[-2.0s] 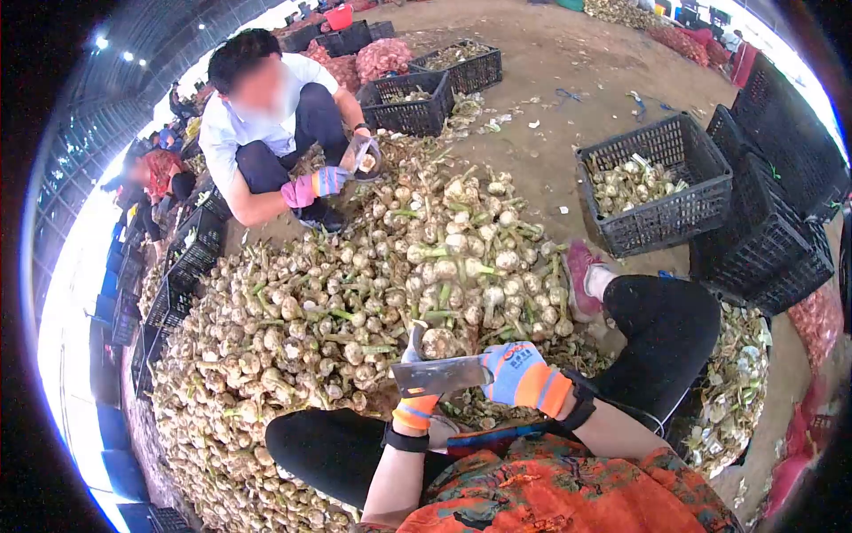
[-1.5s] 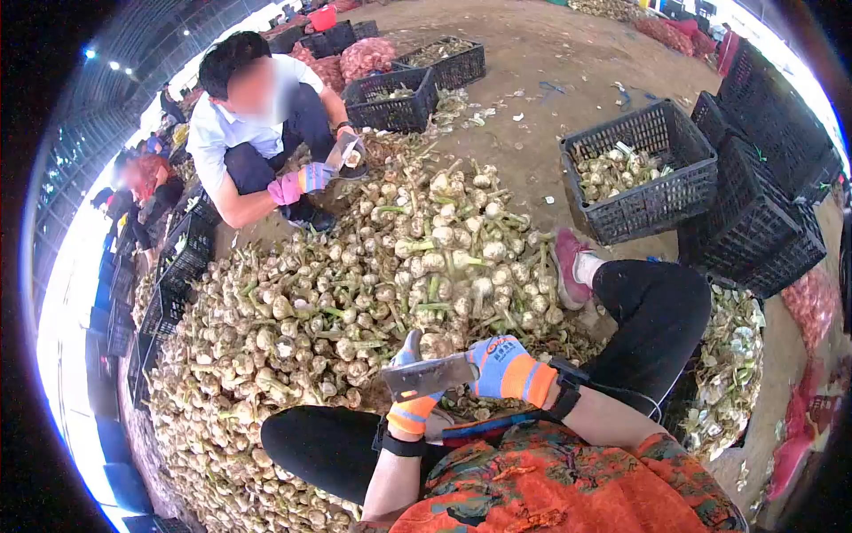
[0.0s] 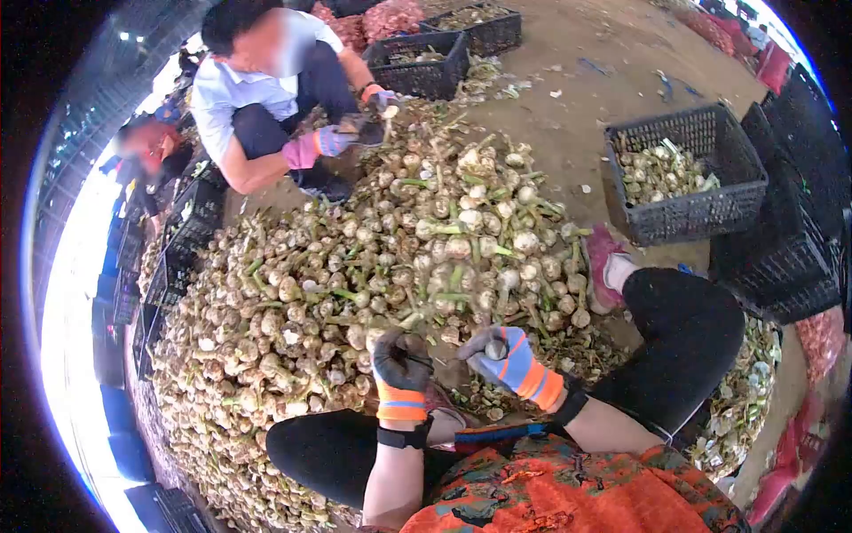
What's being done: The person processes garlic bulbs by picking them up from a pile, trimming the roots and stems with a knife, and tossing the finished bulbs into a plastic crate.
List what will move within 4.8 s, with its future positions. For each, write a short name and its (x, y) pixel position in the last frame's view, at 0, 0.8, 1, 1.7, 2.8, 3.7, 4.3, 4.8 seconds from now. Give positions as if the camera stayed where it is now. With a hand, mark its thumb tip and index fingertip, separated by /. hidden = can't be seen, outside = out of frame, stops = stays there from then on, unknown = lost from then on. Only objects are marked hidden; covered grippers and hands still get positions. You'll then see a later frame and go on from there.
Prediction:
cleaver knife: (455, 357) (552, 272) (500, 301) (446, 401) (507, 327) (579, 281) (600, 280) (588, 284)
garlic bulb: hidden hidden (436, 315) (457, 363) (404, 357) hidden hidden hidden
garlic bulb: hidden hidden hidden hidden hidden hidden (487, 329) (465, 311)
left hand: (393, 332)/(390, 337) (456, 339)/(453, 321) (448, 328)/(439, 313) (460, 368)/(442, 346) (425, 358)/(426, 346) (459, 339)/(461, 329) (495, 342)/(495, 333) (471, 318)/(474, 309)
right hand: (471, 355)/(468, 347) (527, 307)/(516, 308) (501, 336)/(504, 326) (495, 411)/(496, 387) (498, 357)/(494, 355) (545, 312)/(538, 318) (551, 323)/(548, 323) (546, 328)/(544, 321)

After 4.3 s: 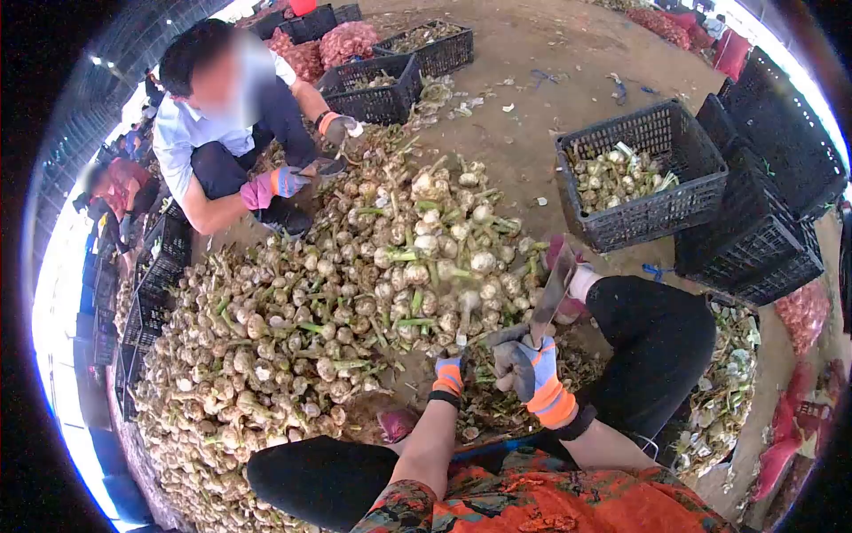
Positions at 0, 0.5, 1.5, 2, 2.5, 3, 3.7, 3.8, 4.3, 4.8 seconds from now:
cleaver knife: (552, 296) (540, 302) (419, 415) (475, 312) (435, 375) (528, 297) hidden hidden hidden (361, 454)
garlic bulb: (454, 350) (426, 336) (421, 386) (394, 400) (393, 392) (383, 362) hidden hidden hidden hidden
garlic bulb: hidden hidden hidden hidden hidden hidden hidden hidden (261, 494) (282, 458)
left hand: (464, 362)/(462, 353) (432, 343)/(434, 334) (436, 395)/(420, 374) (419, 398)/(398, 384) (400, 398)/(403, 394) (387, 361)/(384, 350) (298, 506)/(293, 505) (305, 494)/(302, 503) (254, 504)/(251, 495) (287, 466)/(272, 453)
right hand: (506, 344)/(504, 343) (501, 349)/(499, 342) (464, 423)/(466, 401) (480, 346)/(489, 342) (447, 396)/(451, 382) (507, 330)/(495, 335) (469, 348)/(463, 347) (468, 352)/(462, 351) (457, 352)/(454, 356) (402, 463)/(387, 440)

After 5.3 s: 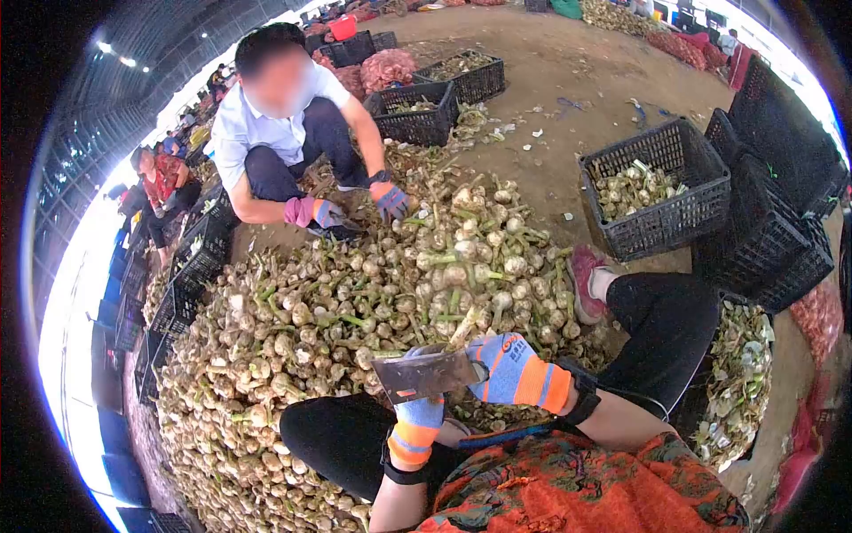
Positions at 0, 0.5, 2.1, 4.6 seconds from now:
cleaver knife: (429, 374) (599, 256) (453, 386) (448, 374)
garlic bulb: (446, 349) (263, 387) hidden hidden
left hand: (425, 370)/(423, 351) (259, 389)/(256, 370) (475, 373)/(450, 352) (440, 345)/(420, 319)
right hand: (469, 387)/(470, 362) (562, 288)/(559, 299) (491, 388)/(495, 371) (490, 377)/(491, 356)

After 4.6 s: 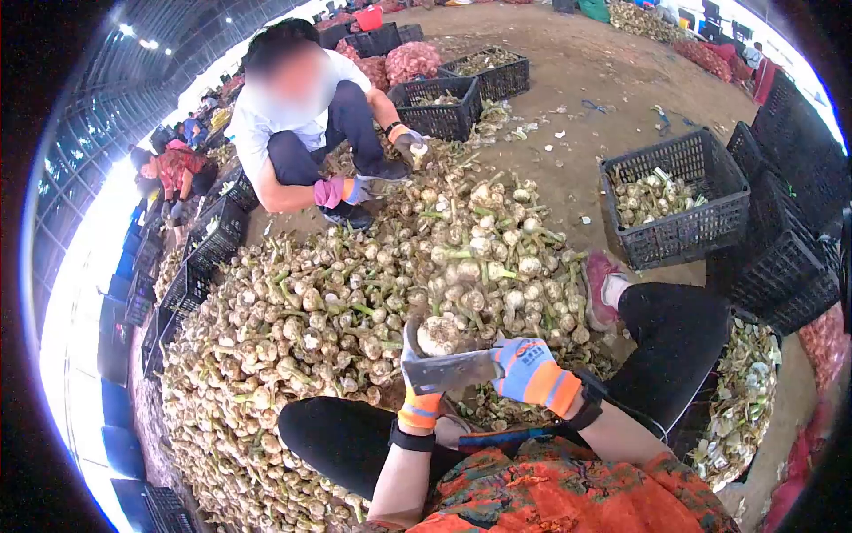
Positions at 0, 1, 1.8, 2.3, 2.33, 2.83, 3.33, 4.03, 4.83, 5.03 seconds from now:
cleaver knife: (453, 370) (500, 310) (473, 356) (570, 278) (569, 277) (553, 262) (452, 359) (453, 386) (456, 359) (455, 367)
large garlic bulb: (438, 336) (448, 369) (429, 355) (241, 348) (241, 348) hidden hidden hidden hidden hidden
garlic bulb: hidden hidden (473, 298) (473, 298) (473, 298) (459, 296) (434, 326) (450, 359) (438, 345) (444, 342)
left hand: (447, 341)/(429, 313) (470, 379)/(433, 346) (419, 340)/(424, 352) (279, 338)/(287, 309) (289, 329)/(297, 301) (466, 299)/(456, 293) (432, 325)/(428, 305) (475, 375)/(449, 345) (432, 350)/(447, 345) (449, 358)/(460, 353)
right hand: (494, 377)/(497, 356) (506, 345)/(514, 338) (479, 373)/(486, 356) (533, 304)/(526, 306) (538, 302)/(531, 302) (518, 299)/(513, 303) (486, 370)/(489, 354) (493, 393)/(495, 374) (475, 378)/(477, 362) (482, 374)/(489, 361)

